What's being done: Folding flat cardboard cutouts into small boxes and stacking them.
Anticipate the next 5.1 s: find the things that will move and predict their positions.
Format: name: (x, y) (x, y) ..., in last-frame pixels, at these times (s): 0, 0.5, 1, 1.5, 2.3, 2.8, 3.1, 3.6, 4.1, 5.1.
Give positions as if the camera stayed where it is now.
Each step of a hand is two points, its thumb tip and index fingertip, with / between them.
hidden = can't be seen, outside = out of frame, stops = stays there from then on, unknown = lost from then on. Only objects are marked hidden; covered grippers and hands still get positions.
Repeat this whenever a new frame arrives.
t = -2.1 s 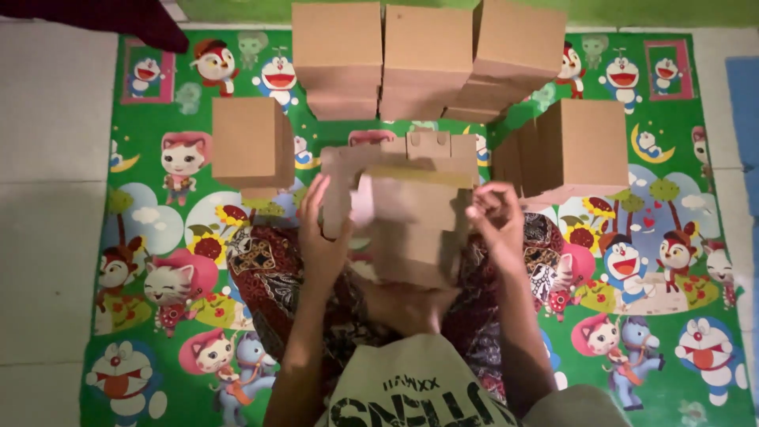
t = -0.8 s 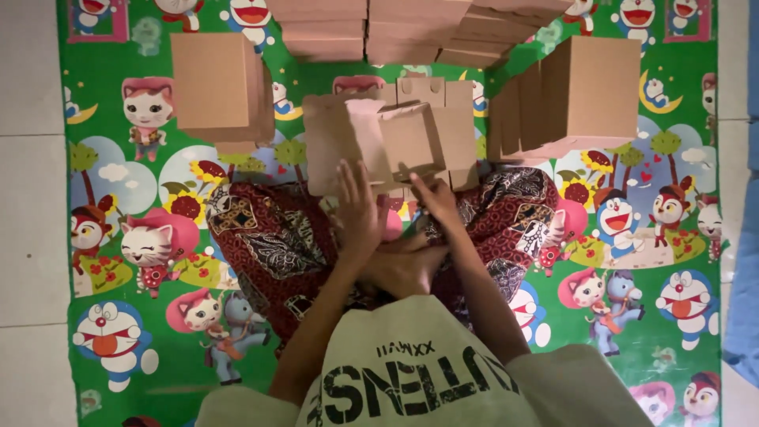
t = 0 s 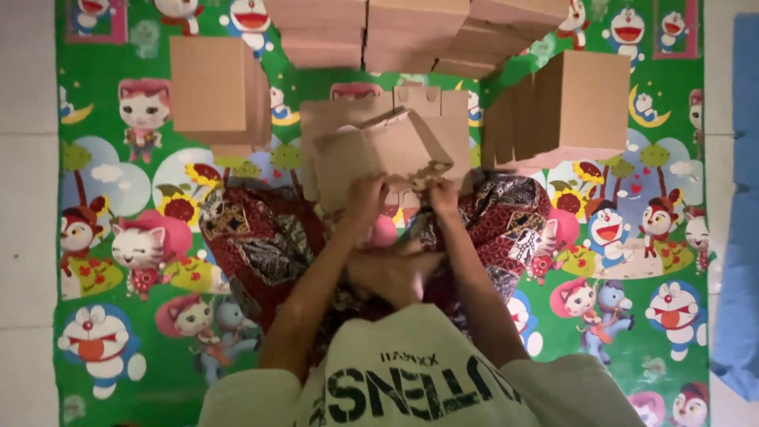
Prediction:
small brown cardboard box: (382, 158) (370, 171) (373, 177) (371, 178) (374, 176) (377, 163) (379, 166) (379, 168) (378, 153) (377, 157)
left hand: (388, 186)/(385, 187) (381, 192)/(380, 191) (406, 188)/(405, 186) (402, 197)/(402, 184) (400, 204)/(411, 191) (399, 205)/(403, 176) (375, 237)/(373, 230) (378, 226)/(376, 228) (398, 219)/(397, 200) (398, 218)/(392, 208)
right hand: (423, 179)/(422, 186) (415, 184)/(419, 191) (409, 193)/(418, 188) (402, 198)/(413, 186) (405, 197)/(411, 193) (421, 190)/(420, 193) (394, 233)/(396, 228) (388, 231)/(391, 227) (402, 216)/(403, 208) (393, 215)/(399, 212)

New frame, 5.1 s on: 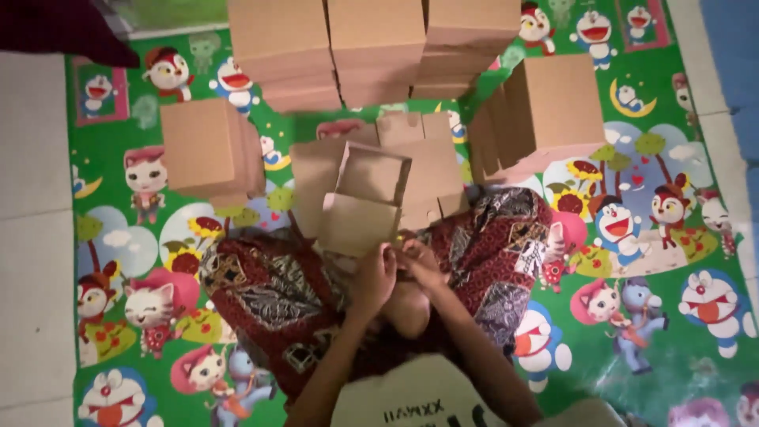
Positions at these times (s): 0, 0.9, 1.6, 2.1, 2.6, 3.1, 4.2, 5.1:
small brown cardboard box: (365, 199) (360, 200) (361, 172) (367, 178) (365, 202) stops
left hand: (393, 257)/(387, 248) (373, 252)/(372, 238) (351, 222)/(322, 197) (347, 196)/(335, 182) (335, 212)/(315, 196) (376, 215)/(372, 213) (311, 201)/(308, 200) (328, 193)/(322, 186)
right hand: (390, 254)/(396, 250) (404, 249)/(411, 236) (383, 224)/(387, 224) (435, 369)/(432, 373) (393, 194)/(406, 192) (403, 189)/(402, 196) (401, 194)/(402, 188) (401, 207)/(402, 179)

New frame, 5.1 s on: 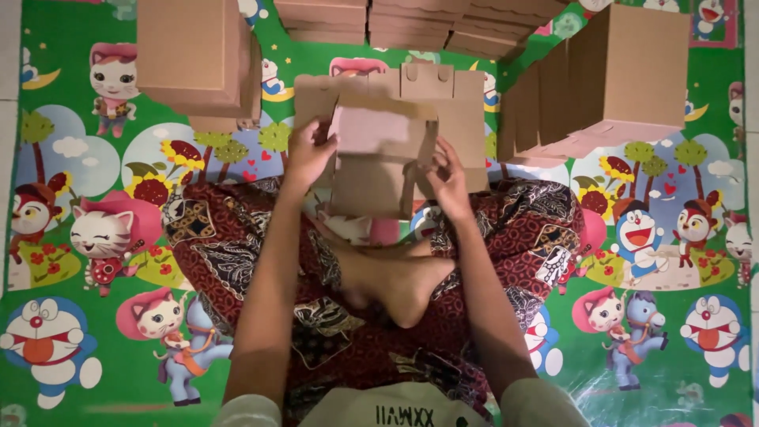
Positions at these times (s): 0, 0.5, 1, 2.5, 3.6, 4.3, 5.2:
small brown cardboard box: (379, 157) (378, 151) (375, 173) (358, 132) (358, 166) (175, 8) (176, 25)
left hand: (342, 137)/(336, 127) (343, 153)/(329, 130) (326, 165)/(337, 137) (347, 158)/(334, 162) (324, 161)/(298, 113) (147, 28)/(133, 36) (376, 180)/(381, 147)
right hand: (425, 170)/(434, 137) (416, 163)/(443, 124) (422, 180)/(420, 153) (416, 181)/(425, 155) (401, 213)/(417, 158) (406, 196)/(407, 177) (432, 144)/(429, 126)

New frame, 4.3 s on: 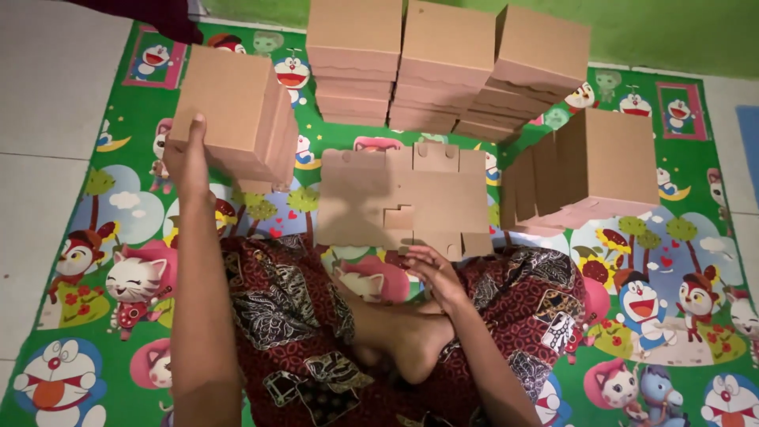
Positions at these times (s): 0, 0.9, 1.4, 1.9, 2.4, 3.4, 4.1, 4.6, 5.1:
small brown cardboard box: (225, 104) (249, 130) stops
left hand: (202, 119)/(187, 124) (381, 248)/(386, 218) (387, 284)/(402, 249) (390, 286)/(405, 252) (391, 285)/(407, 254) (398, 304)/(413, 266) (418, 284)/(426, 265) (406, 288)/(421, 269) (417, 274)/(422, 257)
right hand: (409, 264)/(410, 246) (432, 217)/(430, 202) (420, 249)/(413, 246) (467, 222)/(478, 208) (439, 227)/(439, 207) (443, 235)/(471, 220) (449, 236)/(459, 221) (446, 236)/(459, 221) (445, 231)/(454, 217)

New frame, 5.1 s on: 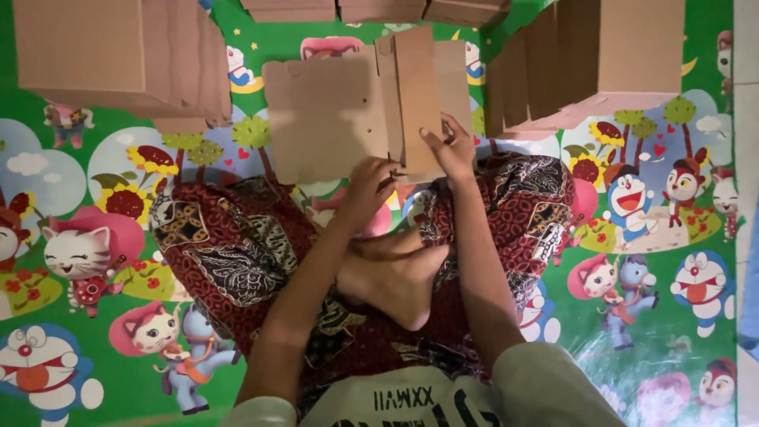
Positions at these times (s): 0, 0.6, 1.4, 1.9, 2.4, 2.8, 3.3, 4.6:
flat brown cardboard cutout: (359, 114) (361, 114) (357, 119) (351, 90) (342, 116) (340, 118) (330, 120) (337, 111)
left hand: (396, 186)/(400, 167) (392, 176)/(397, 163) (390, 190)/(391, 167) (308, 160)/(278, 151) (355, 172)/(349, 141) (339, 161)/(331, 139) (337, 165)/(312, 112) (322, 156)/(283, 127)
right hand: (424, 133)/(434, 115) (423, 138)/(431, 132) (421, 143)/(419, 132) (409, 138)/(405, 117) (380, 144)/(380, 114) (345, 178)/(346, 144) (322, 108)/(319, 80) (386, 108)/(380, 82)

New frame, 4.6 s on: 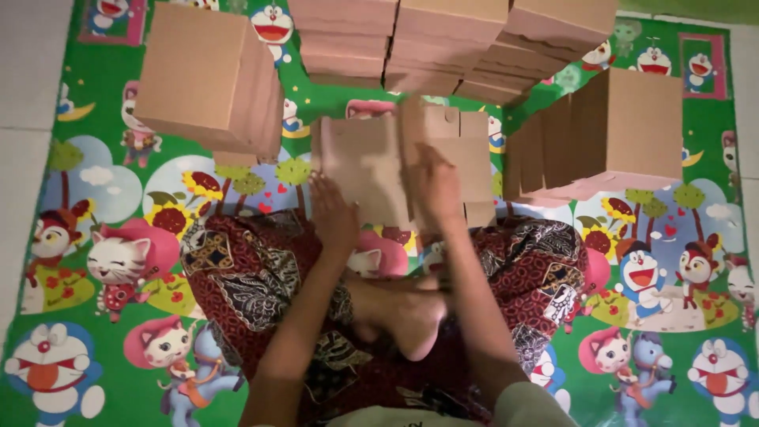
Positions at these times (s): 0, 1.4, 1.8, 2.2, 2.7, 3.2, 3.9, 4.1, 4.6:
flat brown cardboard cutout: (375, 168) (408, 169) (407, 165) (418, 163) (435, 168) (434, 171) (437, 177) (440, 181) (430, 170)
left hand: (354, 206)/(325, 177) (354, 174)/(334, 145) (363, 177)/(343, 170) (380, 161)/(364, 156) (461, 180)/(452, 141) (450, 163)/(447, 140) (423, 214)/(417, 182) (421, 241)/(410, 209) (420, 240)/(397, 193)
right hand: (419, 171)/(416, 149) (455, 183)/(465, 163) (457, 183)/(466, 163) (456, 183)/(465, 163) (457, 188)/(465, 166) (455, 189)/(461, 168) (444, 187)/(467, 172) (446, 185)/(470, 172) (462, 185)/(465, 167)

